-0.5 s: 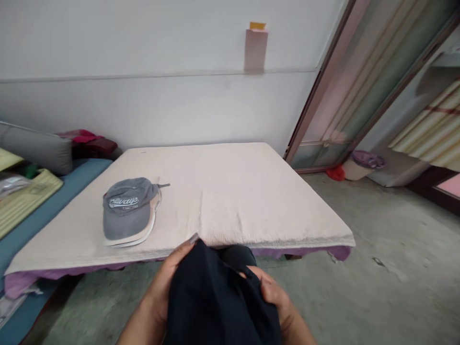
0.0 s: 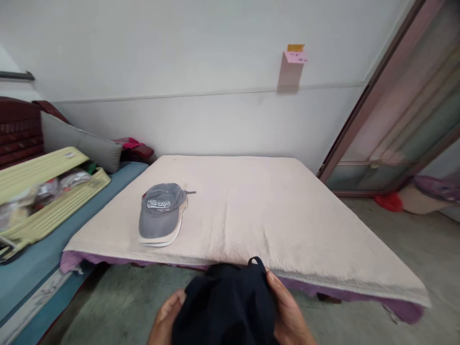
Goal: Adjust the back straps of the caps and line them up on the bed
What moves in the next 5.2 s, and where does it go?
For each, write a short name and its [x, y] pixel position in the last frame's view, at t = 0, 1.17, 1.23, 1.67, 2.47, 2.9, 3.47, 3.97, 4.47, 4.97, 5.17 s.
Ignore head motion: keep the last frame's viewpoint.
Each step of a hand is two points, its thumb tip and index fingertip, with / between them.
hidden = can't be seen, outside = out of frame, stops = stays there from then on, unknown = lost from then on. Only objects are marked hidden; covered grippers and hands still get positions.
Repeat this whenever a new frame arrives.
navy blue baseball cap: [226, 309] hidden hidden [160, 211] stops
right hand: [264, 274]/[258, 268] [235, 261]/[231, 264] [234, 261]/[230, 264] [229, 268]/[228, 272] [242, 280]/[240, 282] [268, 234]/[260, 251] [333, 171]/[295, 199] [362, 179]/[305, 215] [255, 211]/[254, 222] [245, 236]/[243, 239] [245, 234]/[243, 239]

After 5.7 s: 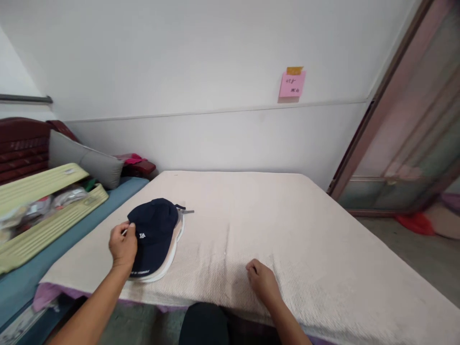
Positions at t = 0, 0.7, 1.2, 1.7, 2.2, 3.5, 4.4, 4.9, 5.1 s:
navy blue baseball cap: [152, 233] [272, 265] [269, 284] [232, 283] [247, 279] [247, 289] [243, 277] [246, 271] [244, 267]
left hand: [133, 223]/[131, 226] [255, 247]/[254, 255] [243, 237]/[254, 246] [225, 237]/[230, 240] [238, 245]/[236, 241] [240, 240]/[240, 239] [238, 236]/[238, 238] [247, 230]/[248, 232] [243, 225]/[242, 228]
right hand: [251, 268]/[250, 271] [289, 234]/[278, 236] [284, 262]/[272, 250] [253, 279]/[243, 268] [266, 240]/[267, 238] [269, 235]/[268, 232] [248, 241]/[250, 246] [253, 231]/[254, 237] [247, 225]/[249, 232]

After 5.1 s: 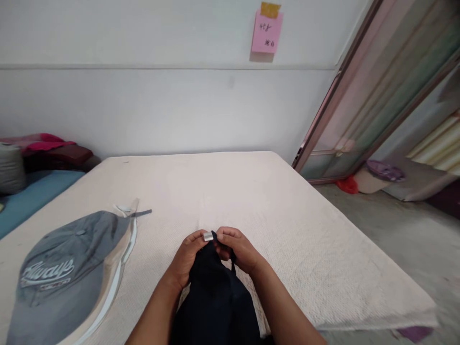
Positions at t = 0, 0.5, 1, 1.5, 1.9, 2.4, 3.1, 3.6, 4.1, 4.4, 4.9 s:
left hand: [211, 235]/[211, 238] [208, 242]/[211, 246] [210, 244]/[212, 245] [210, 245]/[212, 246] [210, 245]/[212, 245] [210, 246]/[212, 248] [213, 251]/[213, 249] [214, 249]/[213, 249] [216, 249]/[216, 246] [216, 249]/[216, 249] [214, 245]/[216, 251]
right hand: [217, 234]/[220, 242] [215, 240]/[217, 248] [216, 239]/[219, 250] [216, 241]/[218, 250] [215, 239]/[217, 249] [217, 244]/[219, 253] [219, 248]/[223, 248] [221, 246]/[224, 244] [220, 245]/[222, 242] stops

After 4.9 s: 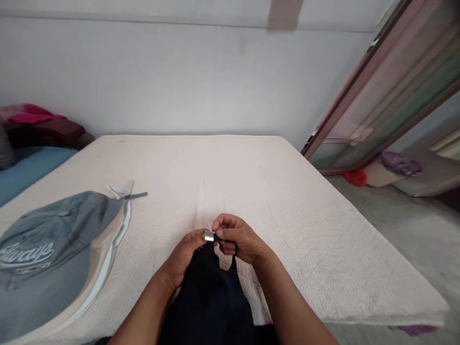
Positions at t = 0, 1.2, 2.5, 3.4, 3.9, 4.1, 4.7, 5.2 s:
left hand: [211, 235]/[212, 241] [212, 235]/[212, 236] [208, 235]/[209, 235] [207, 235]/[210, 227] [204, 237]/[208, 231] [203, 235]/[205, 233] [208, 239]/[209, 235] [214, 247]/[214, 240]
right hand: [216, 234]/[217, 229] [215, 232]/[215, 226] [210, 230]/[215, 243] [212, 225]/[215, 239] [215, 234]/[221, 240] [215, 233]/[221, 240] [214, 237]/[213, 232] [214, 242]/[210, 234]

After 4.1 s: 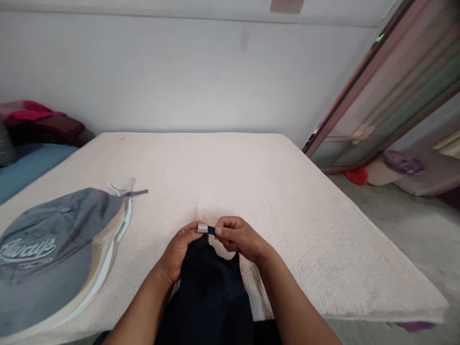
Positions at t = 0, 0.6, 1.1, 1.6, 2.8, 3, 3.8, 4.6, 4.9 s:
navy blue baseball cap: [209, 293] [210, 296] [210, 299] [209, 297] [210, 302] [211, 302] [212, 304] stops
left hand: [204, 232]/[206, 230] [209, 236]/[210, 232] [215, 244]/[215, 237] [211, 234]/[213, 235] [211, 240]/[214, 238] [213, 239]/[215, 241] [218, 238]/[221, 241] [219, 249]/[220, 246] [217, 250]/[221, 245]
right hand: [216, 229]/[222, 236] [215, 233]/[214, 228] [215, 238]/[211, 231] [219, 229]/[217, 232] [219, 236]/[216, 229] [219, 235]/[217, 228] [214, 240]/[214, 232] [219, 242]/[217, 236] [219, 240]/[216, 235]

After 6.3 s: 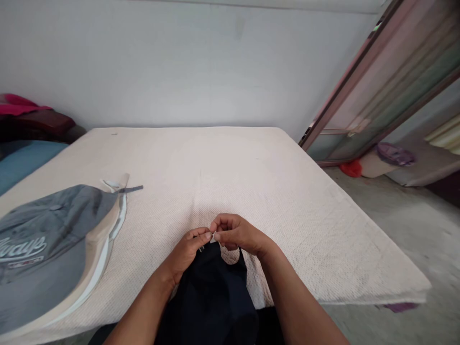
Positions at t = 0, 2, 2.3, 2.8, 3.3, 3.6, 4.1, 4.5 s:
navy blue baseball cap: [211, 297] [200, 255] [215, 244] [191, 225] [263, 169] [300, 156] [301, 167] [301, 167]
right hand: [215, 238]/[214, 232] [227, 220]/[220, 212] [237, 204]/[235, 203] [244, 237]/[234, 240] [296, 186]/[296, 193] [321, 170]/[323, 176] [316, 197]/[320, 196] [212, 211]/[213, 208]

